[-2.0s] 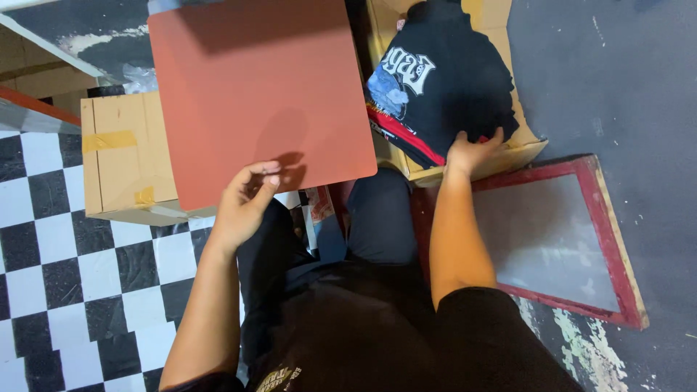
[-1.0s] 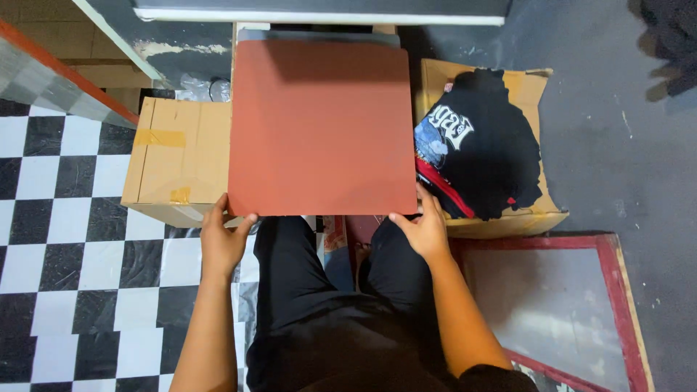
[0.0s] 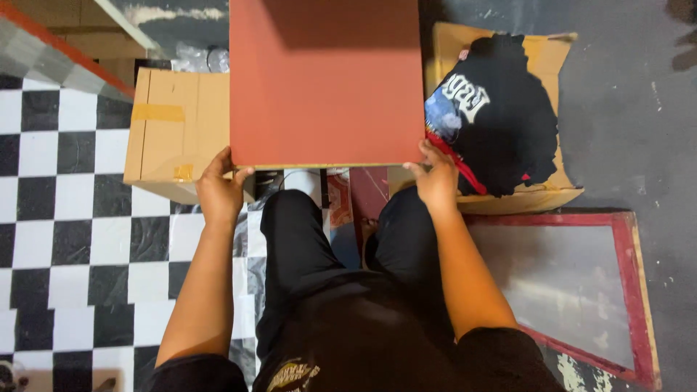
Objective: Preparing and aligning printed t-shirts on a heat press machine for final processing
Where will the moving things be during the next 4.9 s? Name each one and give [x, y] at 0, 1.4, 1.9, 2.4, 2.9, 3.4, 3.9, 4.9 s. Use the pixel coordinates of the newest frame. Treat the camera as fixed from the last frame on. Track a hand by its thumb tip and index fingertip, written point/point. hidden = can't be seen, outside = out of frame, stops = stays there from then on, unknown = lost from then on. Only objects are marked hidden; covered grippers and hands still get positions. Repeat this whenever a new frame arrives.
reddish-brown silicone mat: [326, 74] [329, 79] [330, 79] [331, 83] [332, 100] [332, 102] [329, 103] [327, 93]
left hand: [255, 171]/[229, 149] [258, 165]/[230, 152] [249, 154]/[237, 157] [251, 157]/[240, 161] [252, 180]/[243, 182] [249, 184]/[239, 182] [267, 196]/[241, 165] [259, 162]/[237, 141]
right hand: [403, 166]/[419, 145] [405, 164]/[422, 144] [412, 151]/[427, 147] [415, 155]/[429, 153] [415, 180]/[431, 177] [416, 180]/[431, 177] [401, 190]/[419, 159] [401, 168]/[413, 142]

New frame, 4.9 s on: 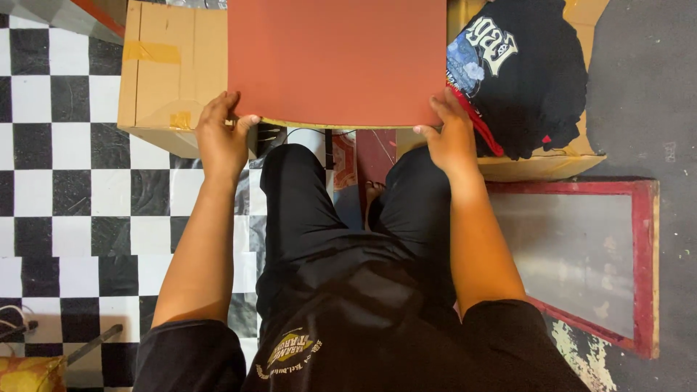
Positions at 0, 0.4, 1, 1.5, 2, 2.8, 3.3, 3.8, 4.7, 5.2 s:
reddish-brown silicone mat: [338, 38] [337, 35] [332, 41] [342, 43] [339, 34] [352, 21] stops
black t-shirt with gothic lettering and blue print: [518, 65] [518, 65] [518, 65] [518, 65] [518, 65] [518, 65] [531, 70] [543, 73] [545, 66] [356, 177]
left hand: [261, 116]/[237, 91] [266, 122]/[233, 92] [237, 115]/[227, 121] [250, 135]/[232, 121] [348, 114]/[334, 87] [348, 112]/[334, 89] [348, 111]/[332, 90] [350, 110]/[332, 88] [400, 117]/[410, 108] [321, 195]/[330, 161]
right hand: [415, 130]/[430, 100] [412, 131]/[430, 99] [422, 121]/[438, 115] [423, 137]/[441, 123] [428, 142]/[434, 131] [445, 127]/[482, 83] [469, 111]/[489, 86] [455, 104]/[489, 82] [580, 70]/[565, 82] [428, 160]/[459, 96]

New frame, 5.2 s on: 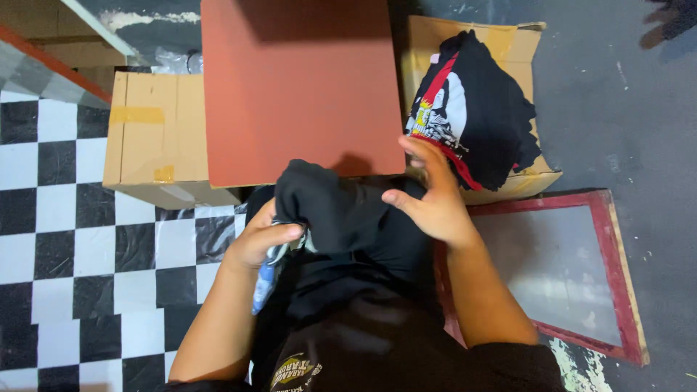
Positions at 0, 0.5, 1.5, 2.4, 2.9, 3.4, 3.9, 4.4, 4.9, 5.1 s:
reddish-brown silicone mat: [302, 82] [302, 82] [314, 110] stops
black t-shirt with gothic lettering and blue print: [321, 216] [312, 200] [290, 220] [336, 180] [318, 176] [282, 166] [80, 217] [122, 211] [133, 122] [157, 119]
left hand: [291, 234]/[298, 202] [259, 186]/[264, 187] [271, 197]/[271, 196] [304, 183]/[285, 182] [286, 172]/[237, 145] [196, 172]/[183, 159] [41, 317]/outside [10, 191]/outside [58, 202]/[28, 175] [105, 194]/[73, 180]
right hand: [382, 197]/[403, 140] [373, 168]/[377, 162] [404, 178]/[418, 162] [355, 119]/[368, 125] [354, 164]/[374, 125] [267, 254]/[277, 180] [168, 232]/[144, 206] [145, 169]/[136, 158] [189, 172]/[168, 159] [215, 187]/[204, 184]

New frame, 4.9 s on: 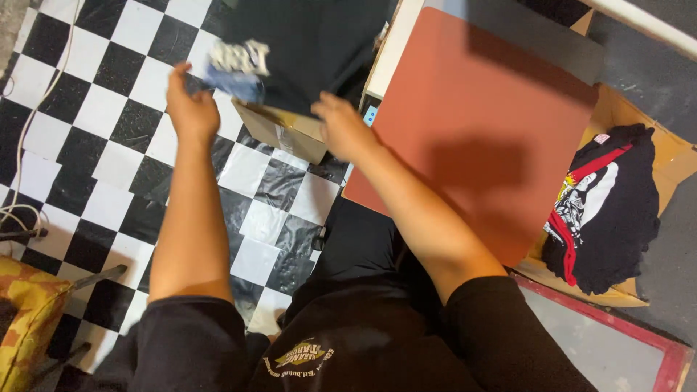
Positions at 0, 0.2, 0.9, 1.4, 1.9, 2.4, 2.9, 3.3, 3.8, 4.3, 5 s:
black t-shirt with gothic lettering and blue print: [292, 52] [320, 63] stops
black t-shirt with white woman-and-rifle print: [608, 207] [608, 207] [608, 207] [619, 207] [663, 221] [580, 213] [522, 203] [511, 202] [516, 126] [488, 104] [483, 145]
left hand: [200, 101]/[189, 65] [246, 116]/[229, 91] [486, 208]/[492, 207] [486, 213]/[492, 212] [490, 220]/[500, 219] [492, 159]/[518, 198] [490, 215]/[498, 203] [470, 190]/[491, 165] [451, 64]/[463, 60] [409, 136]/[401, 120] [406, 190]/[409, 177]
right hand: [326, 129]/[313, 108] [357, 164]/[349, 157] [564, 207]/[578, 201] [564, 189]/[577, 196] [653, 223]/[654, 223] [525, 245]/[528, 224] [456, 248]/[539, 224] [563, 285]/[588, 267] [638, 119]/[666, 86] [519, 196]/[520, 171] [487, 236]/[500, 224]

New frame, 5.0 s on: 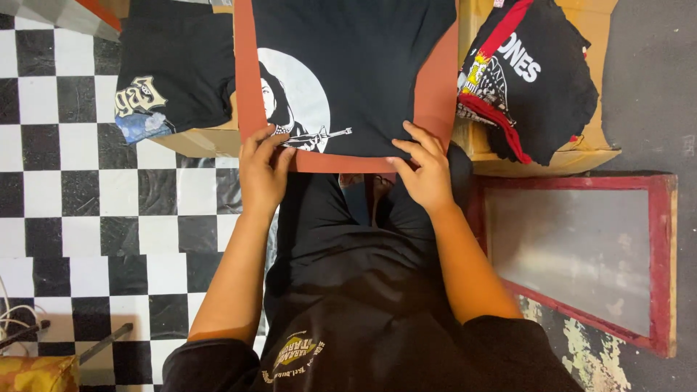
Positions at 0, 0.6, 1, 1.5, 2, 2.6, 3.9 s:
left hand: [293, 149]/[288, 136] [291, 150]/[287, 147] [291, 152]/[286, 151] [290, 152]/[285, 153] [284, 129]/[280, 127] [299, 106]/[300, 91] [213, 59]/[197, 61]
right hand: [389, 157]/[392, 140] [393, 156]/[394, 144] [397, 156]/[396, 146] [397, 155]/[398, 147] [413, 116]/[415, 113] [375, 124]/[397, 98] [401, 129]/[407, 124]

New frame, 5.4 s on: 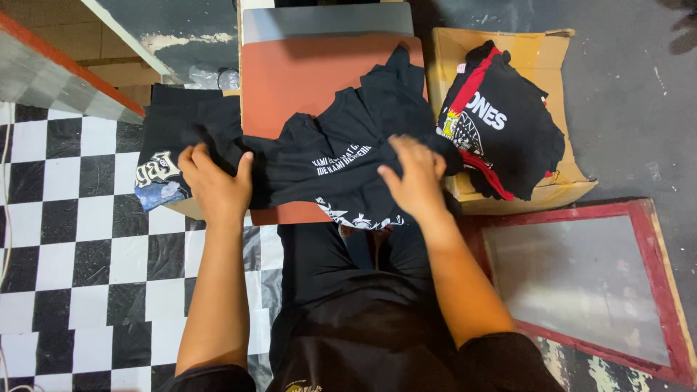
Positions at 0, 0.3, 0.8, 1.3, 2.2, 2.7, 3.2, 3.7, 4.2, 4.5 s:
black t-shirt with white woman-and-rifle print: [348, 152] [359, 154] [351, 155] [378, 177] [341, 202] [348, 171] [342, 135] [341, 139] [343, 138] [347, 143]
left hand: [250, 155]/[204, 145] [309, 156]/[290, 125] [269, 141]/[263, 144] [328, 181]/[327, 126] [281, 177]/[266, 169] [241, 89]/[215, 60] [296, 187]/[258, 167] [249, 169]/[247, 163] [310, 203]/[303, 208] [246, 195]/[246, 197]
right hand: [381, 171]/[389, 139] [405, 174]/[413, 168] [403, 189]/[405, 171] [375, 196]/[363, 175] [389, 191]/[396, 171] [429, 102]/[440, 81] [384, 190]/[408, 153] [422, 183]/[427, 181] [407, 181]/[417, 171] [450, 173]/[461, 160]

